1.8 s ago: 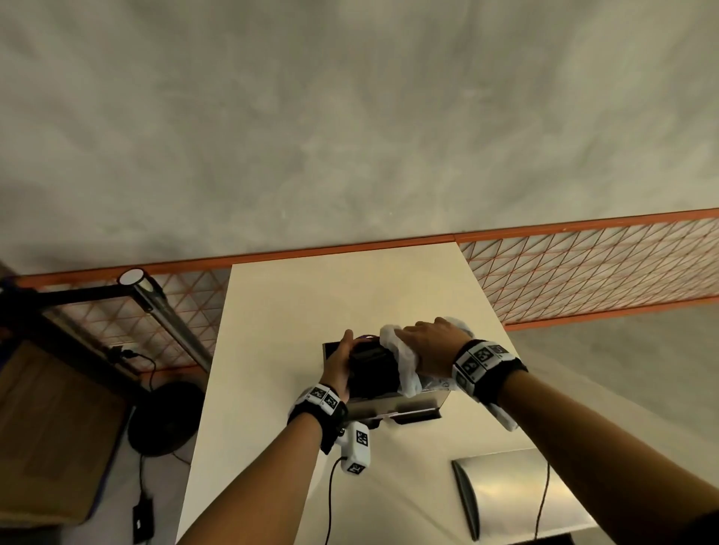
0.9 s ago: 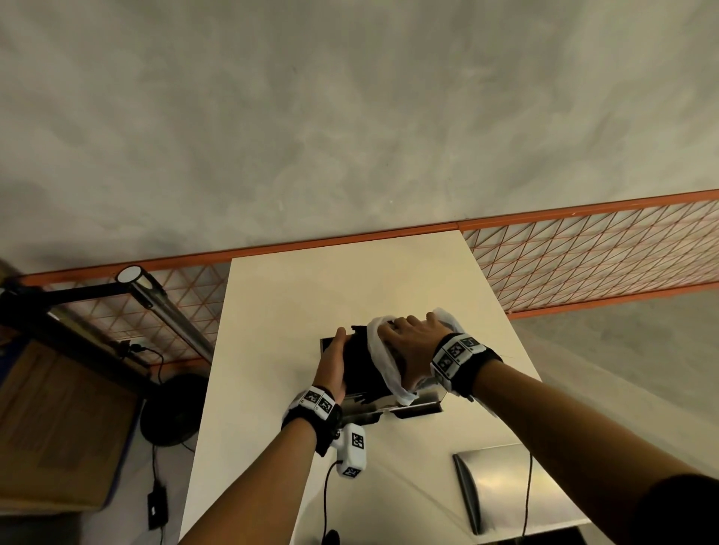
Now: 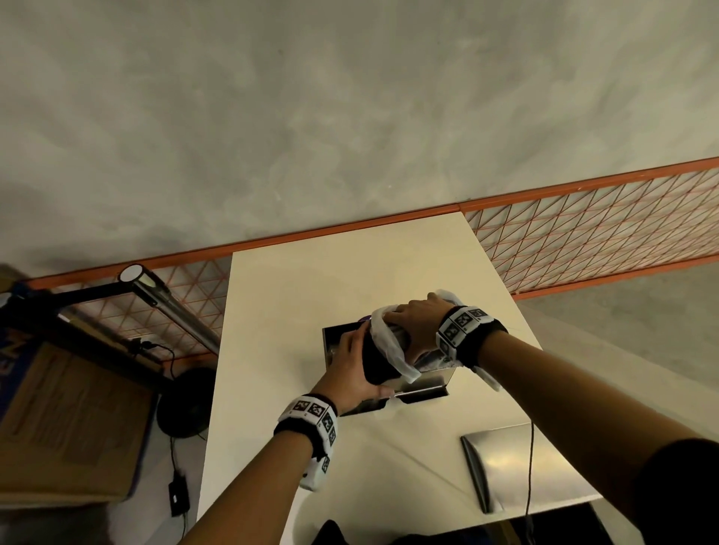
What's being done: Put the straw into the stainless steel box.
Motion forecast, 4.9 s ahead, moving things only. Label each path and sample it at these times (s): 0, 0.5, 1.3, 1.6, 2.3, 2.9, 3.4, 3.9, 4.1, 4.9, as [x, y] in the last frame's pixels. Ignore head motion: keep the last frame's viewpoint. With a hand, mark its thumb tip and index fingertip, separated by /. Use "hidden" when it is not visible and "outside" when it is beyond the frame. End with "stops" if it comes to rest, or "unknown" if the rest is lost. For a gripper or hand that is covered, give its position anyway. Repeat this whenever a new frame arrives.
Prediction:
translucent white plastic bag: [402, 339] [403, 340] [397, 336] [409, 331] [384, 327] [380, 325] [378, 325] [386, 324] [387, 324] [403, 324]
bundle of black straws: [385, 352] [385, 346] [384, 348] [394, 348] [384, 341] [384, 340] [382, 338] [389, 336] [390, 337] [396, 339]
left hand: [396, 389]/[368, 323] [384, 367]/[374, 326] [358, 331]/[370, 338] [362, 336]/[371, 345] [356, 341]/[360, 344] [350, 336]/[359, 339] [353, 334]/[359, 335] [358, 328]/[366, 334] [353, 333]/[361, 339] [382, 348]/[374, 324]
right hand: [401, 364]/[392, 334] [396, 366]/[388, 332] [395, 350]/[377, 318] [430, 309]/[449, 270] [402, 309]/[409, 293] [401, 296]/[398, 288] [396, 294]/[391, 283] [405, 284]/[398, 278] [407, 284]/[399, 277] [417, 320]/[432, 282]

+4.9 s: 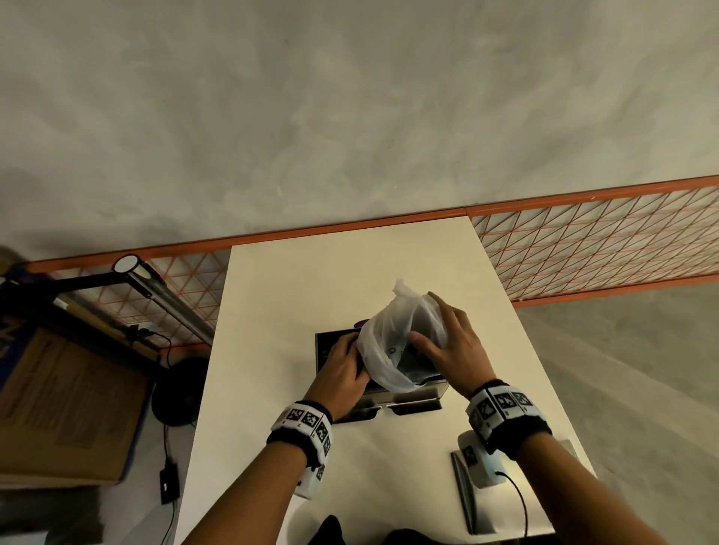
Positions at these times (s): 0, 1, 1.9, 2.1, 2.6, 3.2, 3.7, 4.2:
translucent white plastic bag: [398, 337] [389, 338] [396, 324] [394, 327] [378, 328] [400, 312] [407, 315] [408, 317]
bundle of black straws: [390, 352] [386, 350] [384, 348] [380, 353] [374, 351] [386, 355] stops
left hand: [374, 359]/[368, 332] [378, 362]/[369, 334] [382, 366]/[367, 337] [377, 357]/[365, 333] [379, 354]/[365, 326] [394, 387]/[367, 339] [377, 359]/[368, 339] [391, 378]/[366, 334]
right hand: [412, 334]/[430, 295] [416, 311]/[413, 320] [429, 288]/[416, 290] [402, 326]/[410, 322] [398, 309]/[397, 326] [432, 282]/[423, 307] [436, 284]/[423, 297] [430, 285]/[418, 296]

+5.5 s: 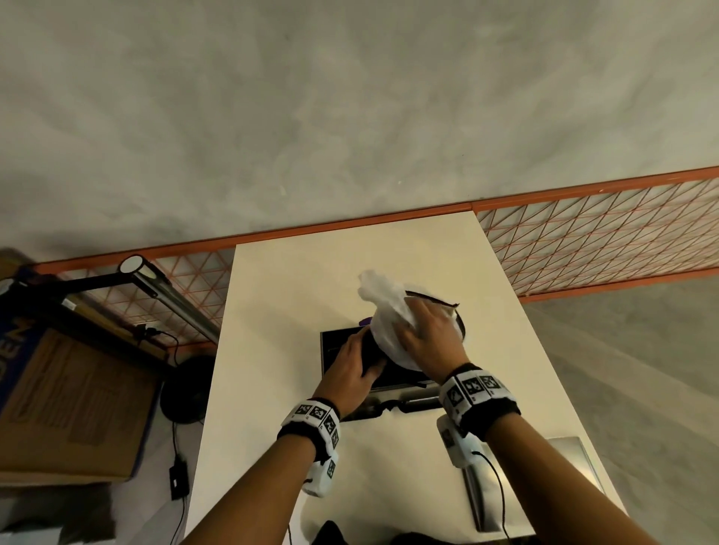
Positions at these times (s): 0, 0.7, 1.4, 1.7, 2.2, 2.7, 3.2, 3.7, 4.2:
translucent white plastic bag: [395, 314] [437, 289] [380, 312] [405, 307] [392, 315] [396, 318] [384, 313] [404, 257] [355, 316]
left hand: [384, 357]/[372, 325] [372, 350]/[363, 328] [391, 382]/[366, 333] [383, 355]/[370, 329] [398, 373]/[374, 328] [399, 387]/[371, 331] [385, 357]/[367, 325] [394, 364]/[373, 321] [331, 337]/[346, 338]
right hand: [400, 326]/[401, 311] [460, 281]/[460, 286] [371, 352]/[379, 317] [391, 338]/[408, 305] [385, 337]/[388, 316] [394, 340]/[396, 323] [384, 341]/[394, 309] [424, 293]/[428, 264] [374, 302]/[372, 292]

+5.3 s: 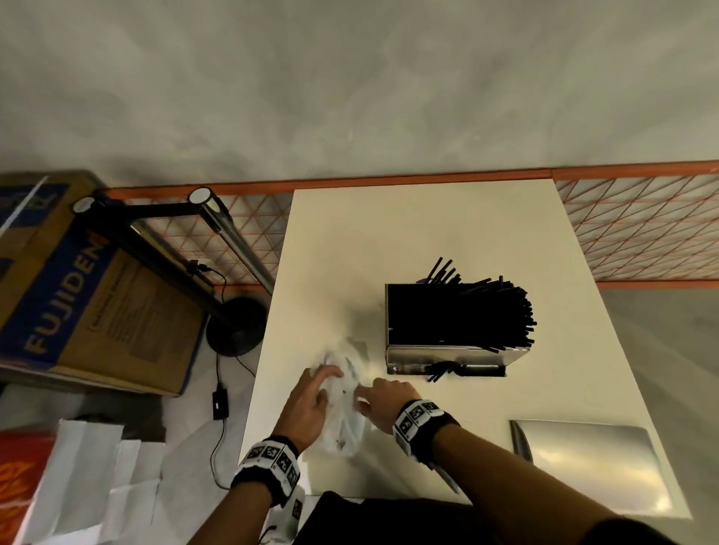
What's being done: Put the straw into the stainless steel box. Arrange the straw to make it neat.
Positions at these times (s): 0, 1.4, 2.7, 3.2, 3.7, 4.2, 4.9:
translucent white plastic bag: [342, 399] [328, 378] stops
bundle of black straws: [461, 314] [461, 314] [460, 306] [481, 310] [481, 312] [480, 313] [478, 303]
left hand: [316, 398]/[345, 376] [416, 342]/[396, 296] [460, 323]/[443, 284] [462, 324]/[438, 288] [460, 320]/[435, 287] [460, 337]/[441, 293] [459, 332]/[437, 286]
right hand: [356, 400]/[360, 394] [438, 361]/[430, 358] [478, 288]/[479, 287] [521, 294]/[529, 280] [492, 355]/[517, 333] [486, 341]/[500, 319] [466, 327]/[481, 300]

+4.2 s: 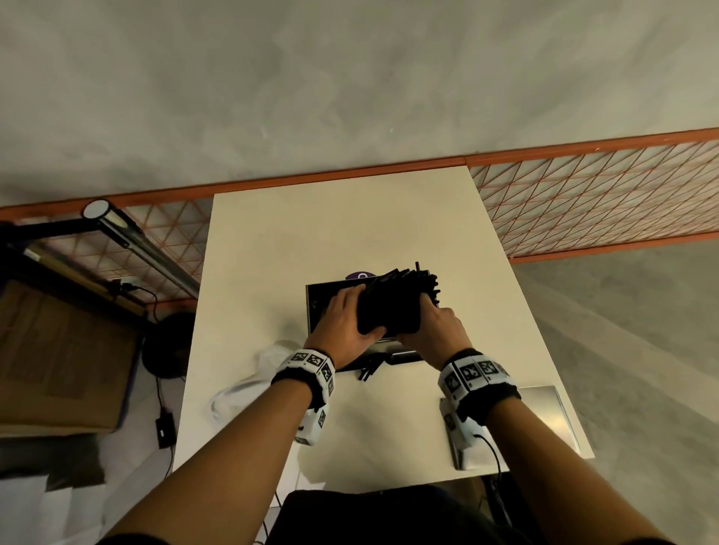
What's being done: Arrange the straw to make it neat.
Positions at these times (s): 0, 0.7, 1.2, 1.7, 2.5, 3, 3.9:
left hand: [382, 327]/[361, 287] [381, 322]/[357, 280] [385, 321]/[357, 276] [383, 322]/[353, 278] [373, 315]/[356, 284] stops
right hand: [404, 328]/[415, 305] [384, 317]/[397, 289] [391, 308]/[394, 293] [381, 287]/[379, 296] [411, 337]/[426, 321] [389, 341]/[405, 317] [407, 303]/[412, 283]

